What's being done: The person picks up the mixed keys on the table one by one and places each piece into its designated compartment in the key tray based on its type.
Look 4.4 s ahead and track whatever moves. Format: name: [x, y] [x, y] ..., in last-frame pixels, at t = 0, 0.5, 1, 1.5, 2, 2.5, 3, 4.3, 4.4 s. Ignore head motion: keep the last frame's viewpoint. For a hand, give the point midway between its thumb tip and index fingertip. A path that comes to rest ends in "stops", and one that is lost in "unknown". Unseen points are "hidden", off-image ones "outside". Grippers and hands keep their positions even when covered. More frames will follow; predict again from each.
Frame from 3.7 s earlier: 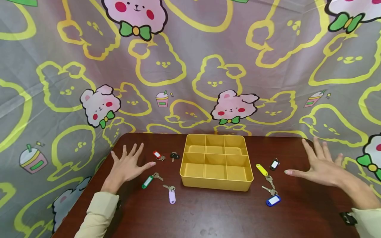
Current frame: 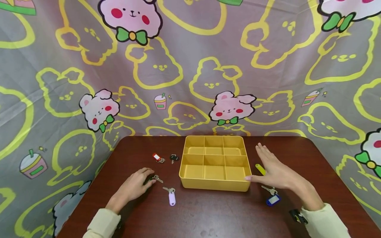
right hand: [252, 162] [246, 164] [243, 164] [240, 166] unknown

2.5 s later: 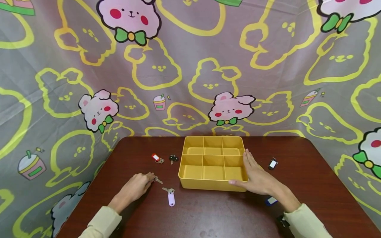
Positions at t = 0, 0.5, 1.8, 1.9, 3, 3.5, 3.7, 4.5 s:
key with green tag: [155, 179] [156, 179] [155, 180] [156, 180] [153, 181] [154, 175] [154, 172] [158, 166]
left hand: [152, 181] [151, 182] [150, 183] [150, 182] [154, 176] [153, 171] [152, 169] [157, 161]

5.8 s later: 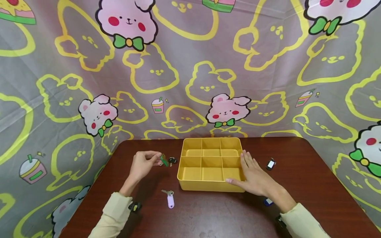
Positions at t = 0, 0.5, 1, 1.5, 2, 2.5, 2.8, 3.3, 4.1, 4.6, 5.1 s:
key with green tag: [164, 160] [166, 158] [169, 154] [173, 153] [175, 152] [181, 150] [185, 148] [188, 146] [191, 143] [193, 143] [194, 143]
left hand: [160, 154] [162, 152] [166, 149] [170, 147] [172, 146] [179, 144] [183, 143] [186, 141] [189, 137] [191, 137] [192, 136]

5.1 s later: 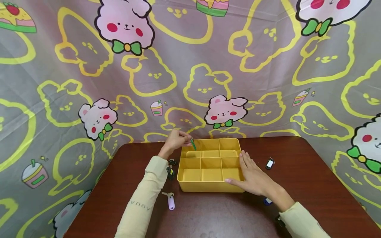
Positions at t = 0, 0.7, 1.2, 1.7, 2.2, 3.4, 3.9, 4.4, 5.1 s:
key with green tag: [193, 143] [195, 144] [197, 144] [194, 154] stops
left hand: [191, 138] [192, 138] [194, 138] [193, 138] [194, 136] [189, 142] [186, 148] [183, 154] [176, 162]

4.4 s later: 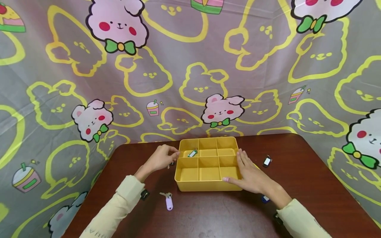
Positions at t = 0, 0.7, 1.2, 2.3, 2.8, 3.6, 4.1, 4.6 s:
left hand: [180, 155] [173, 162] [170, 171] [173, 191] [172, 193] [171, 197] stops

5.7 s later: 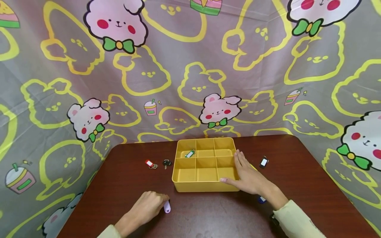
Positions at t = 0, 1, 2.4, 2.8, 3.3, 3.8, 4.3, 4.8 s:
key with lilac tag: [167, 206] [166, 205] [167, 196] [167, 190] [167, 183] [168, 175] [168, 171] [169, 165]
left hand: [163, 204] [162, 203] [165, 192] [164, 186] [165, 179] [164, 171] [165, 166] [166, 161]

